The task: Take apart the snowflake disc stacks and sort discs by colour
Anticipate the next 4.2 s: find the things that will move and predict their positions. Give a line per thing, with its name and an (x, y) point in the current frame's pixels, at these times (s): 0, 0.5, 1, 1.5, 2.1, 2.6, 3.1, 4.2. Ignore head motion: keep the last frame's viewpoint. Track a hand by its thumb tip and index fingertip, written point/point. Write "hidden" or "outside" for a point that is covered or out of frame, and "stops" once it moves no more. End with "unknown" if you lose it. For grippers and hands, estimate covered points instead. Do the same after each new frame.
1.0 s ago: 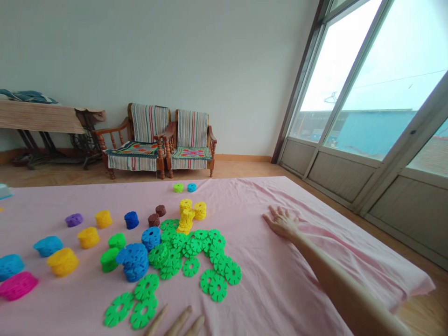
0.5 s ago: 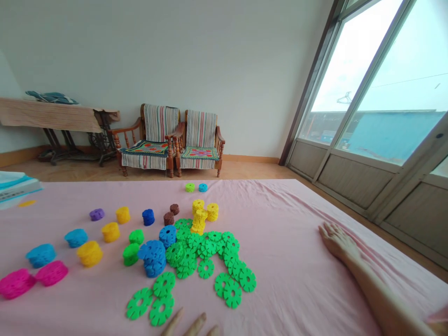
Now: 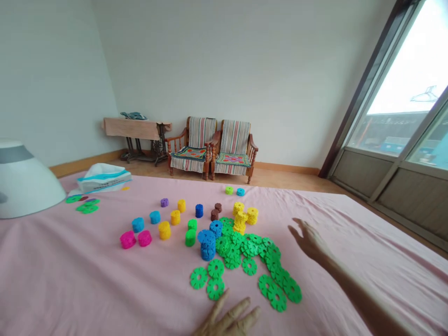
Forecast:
large blue disc stack: (207, 245) (207, 245) (211, 245) (212, 245) (232, 223) (228, 236) stops
magenta disc stack: (145, 239) (145, 239) (145, 239) (145, 239) (145, 239) (145, 239) (153, 237) (174, 260)
magenta disc stack: (128, 240) (128, 240) (128, 240) (128, 240) (128, 240) (128, 240) (143, 243) (153, 235)
light blue disc stack: (155, 217) (155, 217) (155, 217) (155, 217) (155, 217) (155, 217) (155, 218) (183, 236)
left hand: outside (200, 257)/(203, 227) (212, 260)/(215, 238) (209, 255)/(219, 241) (233, 231)/(239, 219) (175, 212)/(176, 202) (164, 215)/(169, 210) (190, 206)/(189, 202)
right hand: (291, 226)/(291, 221) (237, 236)/(236, 231) (255, 229)/(253, 226) (270, 224)/(267, 225) (265, 227)/(262, 230) (263, 229)/(261, 232) stops

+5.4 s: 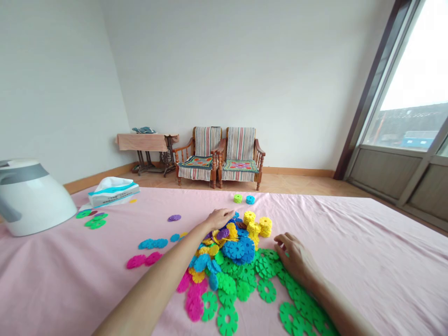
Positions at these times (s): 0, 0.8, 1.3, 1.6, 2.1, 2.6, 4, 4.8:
lime green disc stack: (238, 198) (238, 198) (239, 201) (234, 203) (266, 244) stops
light blue disc stack: (250, 200) (250, 200) (250, 200) (250, 200) (250, 200) (253, 200) (256, 238) (256, 238)
left hand: (237, 213)/(237, 210) (244, 198)/(243, 194) (245, 203)/(243, 200) (240, 209)/(240, 207) (258, 211)/(259, 208) (259, 201)/(258, 198) (257, 199)/(256, 197) (209, 279)/(209, 234)
right hand: (277, 244)/(273, 245) (277, 242)/(272, 244) (277, 241)/(272, 243) (278, 241)/(272, 243) (282, 246)/(273, 244) (282, 250)/(273, 243) (282, 251)/(271, 240) (276, 256)/(270, 232)

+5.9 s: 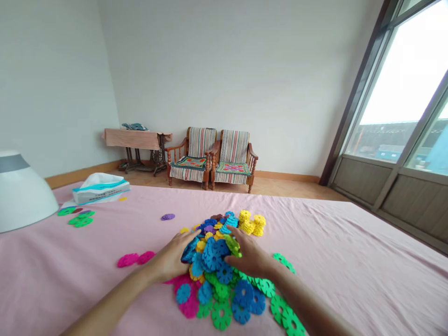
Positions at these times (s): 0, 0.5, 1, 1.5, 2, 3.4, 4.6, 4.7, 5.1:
lime green disc stack: (233, 245) (242, 248) (242, 248) (242, 248) hidden hidden hidden hidden hidden
large yellow disc stacks: (252, 224) (245, 223) (249, 229) (247, 229) (209, 251) hidden hidden hidden hidden
pile of loose snowflake discs: (217, 263) (226, 268) (225, 272) (225, 272) (223, 273) (217, 267) (218, 259) stops
left hand: (190, 265)/(204, 231) (187, 269)/(202, 235) (184, 269)/(204, 236) (186, 269)/(204, 236) (192, 270)/(203, 231) (198, 292)/(207, 237) (217, 224)/(214, 205) (215, 230)/(215, 208) (217, 235)/(227, 212)
right hand: (230, 256)/(227, 226) (249, 243)/(241, 209) (248, 243)/(238, 223) (244, 229)/(240, 222) (215, 241)/(209, 232) (229, 286)/(234, 232) (248, 243)/(242, 212) (252, 251)/(244, 212) (235, 239)/(231, 209)

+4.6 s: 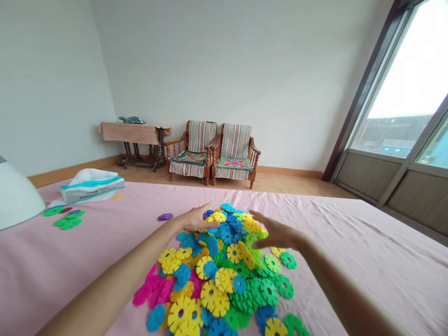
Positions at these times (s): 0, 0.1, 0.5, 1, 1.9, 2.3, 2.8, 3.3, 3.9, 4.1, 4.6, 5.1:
pile of loose snowflake discs: (221, 266) (221, 264) (222, 265) (218, 271) (223, 270) (223, 279) (218, 279) (218, 279) (225, 285) (223, 268) (224, 262) (222, 266)
left hand: (219, 226)/(215, 204) (216, 234)/(217, 207) (219, 239)/(230, 212) (216, 237)/(228, 213) (237, 211)/(236, 204) (238, 218)/(238, 213) (222, 214)/(222, 214) (203, 223)/(201, 220) outside/(225, 309) outside/(231, 279) (205, 259)/(208, 226) (161, 306)/(175, 251)
right hand: (255, 249)/(247, 212) (259, 258)/(248, 213) (239, 242)/(234, 208) (231, 239)/(221, 208) (264, 235)/(259, 229) (265, 234)/(260, 229) (267, 235)/(262, 229) (267, 233)/(262, 228) outside outside/(220, 298) (262, 253)/(257, 234) (284, 300)/(281, 246)

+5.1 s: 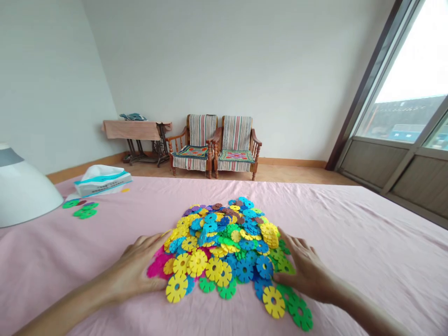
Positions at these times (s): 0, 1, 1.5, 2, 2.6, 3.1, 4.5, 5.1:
pile of loose snowflake discs: (223, 247) (223, 248) (220, 256) (225, 250) (225, 247) (216, 244) (223, 249) (226, 252)
left hand: (170, 279)/(180, 235) (224, 233)/(218, 206) (207, 230)/(207, 203) (187, 335)/(198, 257) (219, 268)/(224, 232) (200, 235)/(201, 211) (230, 231)/(233, 220) (235, 216)/(238, 207)
right hand: (277, 273)/(276, 229) (230, 230)/(235, 207) (219, 219)/(220, 199) (296, 322)/(287, 252) (240, 261)/(239, 229) (211, 231)/(213, 207) (250, 251)/(236, 208) (235, 224)/(234, 205)

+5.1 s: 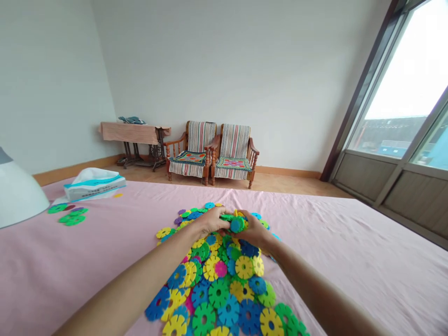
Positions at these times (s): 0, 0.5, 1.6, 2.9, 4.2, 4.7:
pile of loose snowflake discs: (223, 266) (213, 274) (217, 269) (229, 262) (216, 261) (219, 265)
left hand: (232, 227)/(236, 217) (194, 232)/(199, 221) (221, 262)/(229, 233) outside/(246, 281) (208, 217)/(203, 206) (230, 231)/(229, 210)
right hand: (232, 236)/(232, 215) (219, 229)/(215, 216) unknown

